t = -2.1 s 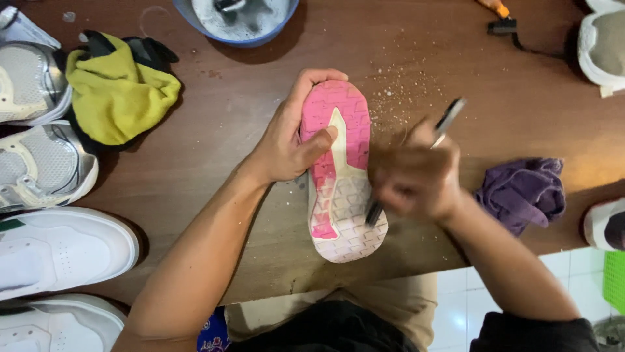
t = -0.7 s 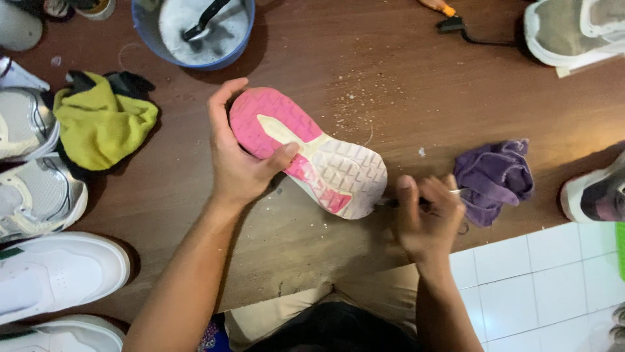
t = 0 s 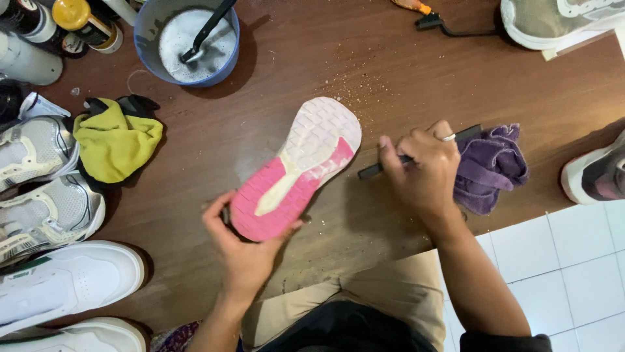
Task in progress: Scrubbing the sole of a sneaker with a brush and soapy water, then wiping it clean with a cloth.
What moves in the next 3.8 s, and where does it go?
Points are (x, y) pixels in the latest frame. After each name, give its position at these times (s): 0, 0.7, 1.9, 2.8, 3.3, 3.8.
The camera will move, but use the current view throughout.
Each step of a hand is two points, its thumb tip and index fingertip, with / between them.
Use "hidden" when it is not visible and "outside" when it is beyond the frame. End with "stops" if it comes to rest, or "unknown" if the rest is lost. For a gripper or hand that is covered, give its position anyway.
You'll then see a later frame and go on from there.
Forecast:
sneaker with pink and white sole: (296, 170) (302, 184) (306, 188) stops
black brush with white bristles: (420, 153) (387, 157) (378, 137) (393, 128) (384, 117) (374, 112)
left hand: (298, 227)/(229, 194) (303, 249)/(259, 187) (307, 258)/(266, 193) (306, 262)/(270, 193) stops
right hand: (386, 136)/(404, 166) (353, 152)/(382, 178) (353, 144)/(375, 163) (363, 140)/(382, 159) (350, 129)/(365, 151) (345, 129)/(361, 151)

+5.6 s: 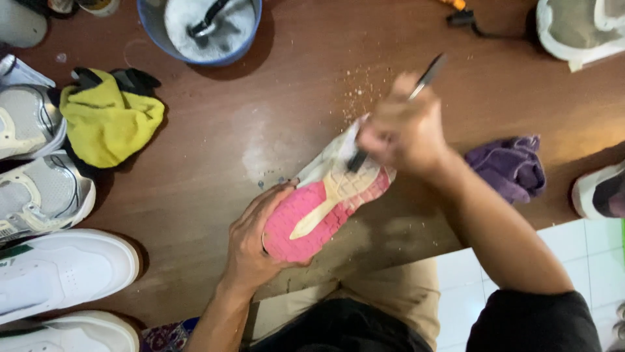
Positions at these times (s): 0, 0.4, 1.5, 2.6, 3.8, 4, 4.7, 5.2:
black brush with white bristles: (395, 113) (383, 143) (407, 171) (418, 191) (405, 174) (419, 149) (420, 142) (409, 137)
right hand: (366, 131)/(376, 153) (357, 140)/(374, 164) (384, 157)/(398, 186) (401, 174)/(404, 206) (397, 155)/(408, 179) (392, 141)/(410, 172) (387, 144)/(400, 170) (378, 144)/(403, 170)

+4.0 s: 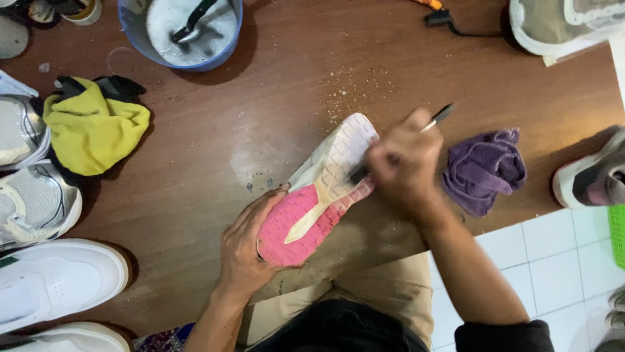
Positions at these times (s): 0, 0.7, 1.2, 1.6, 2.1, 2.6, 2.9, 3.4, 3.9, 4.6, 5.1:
sneaker with pink and white sole: (318, 191) (319, 189) (316, 189) (316, 192) (320, 190) (319, 198) (318, 196) (320, 188) (321, 189) (311, 177) (287, 148)
black brush with white bristles: (401, 144) (402, 136) (390, 132) (401, 124) (407, 119) (378, 107) (386, 102) (390, 113) (387, 177) (499, 151) (415, 132)
left hand: (312, 268)/(279, 196) (310, 261)/(279, 198) (310, 267)/(278, 195) (310, 269)/(279, 196) (310, 265)/(279, 197) (309, 263)/(278, 196) (311, 266)/(278, 196) (311, 260)/(279, 195) (310, 253)/(278, 194) (299, 233)/(246, 168) (238, 165)/(236, 87)
right hand: (374, 137)/(394, 166) (370, 140)/(384, 165) (362, 140)/(387, 165) (370, 128)/(388, 152) (372, 131)/(388, 141) (343, 123)/(360, 144) (344, 123)/(366, 143) (356, 128)/(370, 154) (364, 171)/(371, 190) (482, 130)/(477, 151) (400, 125)/(401, 126)

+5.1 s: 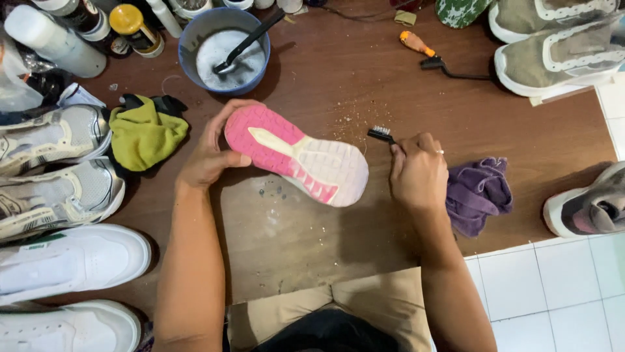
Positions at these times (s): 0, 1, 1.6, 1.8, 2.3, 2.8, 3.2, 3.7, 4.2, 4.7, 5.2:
sneaker with pink and white sole: (296, 156) (290, 156) (281, 155) (279, 158) (282, 162) (281, 163) (282, 162) (285, 166) stops
black brush with white bristles: (408, 154) (377, 154) stops
purple cloth: (478, 194) (458, 199) (308, 174) (308, 155) (302, 175) (296, 191) (290, 174) (294, 173) (306, 178) (307, 153) (294, 184)
left hand: (254, 165)/(260, 106) (223, 109)/(257, 116) (221, 117)/(256, 117) (221, 121)/(253, 117) (222, 120)/(257, 118) (223, 121)/(258, 119) (225, 123)/(259, 120) stops
right hand: (397, 149)/(399, 150) (478, 185)/(484, 182) (302, 192)/(293, 176) (297, 158)/(293, 141) (297, 185)/(294, 168) (294, 201)/(286, 190) (289, 181)/(296, 151) (298, 175)/(291, 163) (319, 185)/(313, 184) (327, 156)/(326, 151) (335, 182)/(321, 173)

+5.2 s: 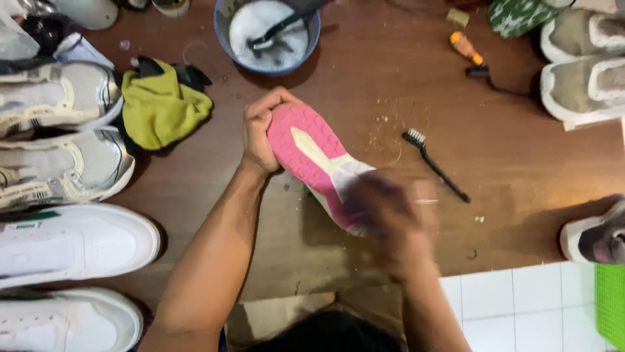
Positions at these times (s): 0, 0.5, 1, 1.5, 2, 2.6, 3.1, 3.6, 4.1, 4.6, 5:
purple cloth: (369, 198) (501, 194) (503, 207) stops
black brush with black bristles: (496, 88) (496, 88) (499, 81) (405, 176) (413, 151) (401, 168) (403, 161) (408, 161) (431, 169) (405, 191) (418, 163)
left hand: (271, 113)/(305, 111) (268, 106)/(300, 109) (269, 104)/(299, 102) (259, 101)/(297, 103) (263, 106)/(301, 104) (262, 108)/(301, 105) (263, 113)/(303, 109) (266, 112)/(302, 109) (270, 111)/(307, 108) stops
right hand: (382, 188)/(369, 177) (493, 190)/(501, 179) (504, 73)/(508, 83) (407, 188)/(421, 167) (377, 169)/(388, 169) (369, 181)/(385, 185) (360, 179)/(376, 178) (360, 173)/(376, 177) (396, 188)/(412, 182) (371, 207)/(382, 206) (382, 176)/(394, 179)

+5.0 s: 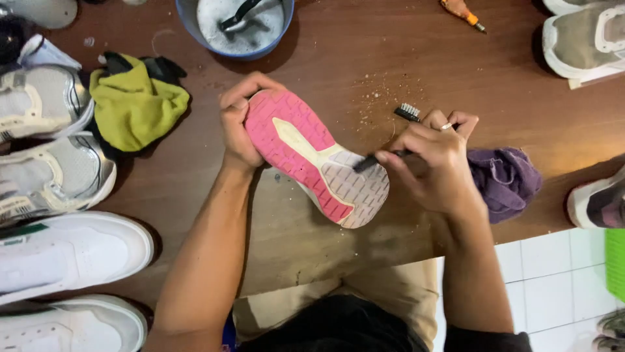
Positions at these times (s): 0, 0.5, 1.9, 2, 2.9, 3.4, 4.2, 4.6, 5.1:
black brush with black bristles: (410, 147) (385, 155) (389, 124) (354, 173) (422, 156) (414, 174) (437, 175) (381, 204) (398, 177)
left hand: (251, 106)/(292, 100) (254, 107)/(286, 103) (255, 106)/(292, 106) (257, 109)/(290, 106) (252, 110)/(287, 104) (256, 105)/(289, 103) (264, 102)/(299, 104) stops
right hand: (374, 163)/(387, 165) (348, 169)/(359, 170) (357, 157)/(366, 156) (359, 178)/(346, 182) (404, 174)/(412, 186) (405, 183)/(419, 180) (402, 190)/(406, 193) (383, 208)/(365, 219) (366, 190)/(379, 191)

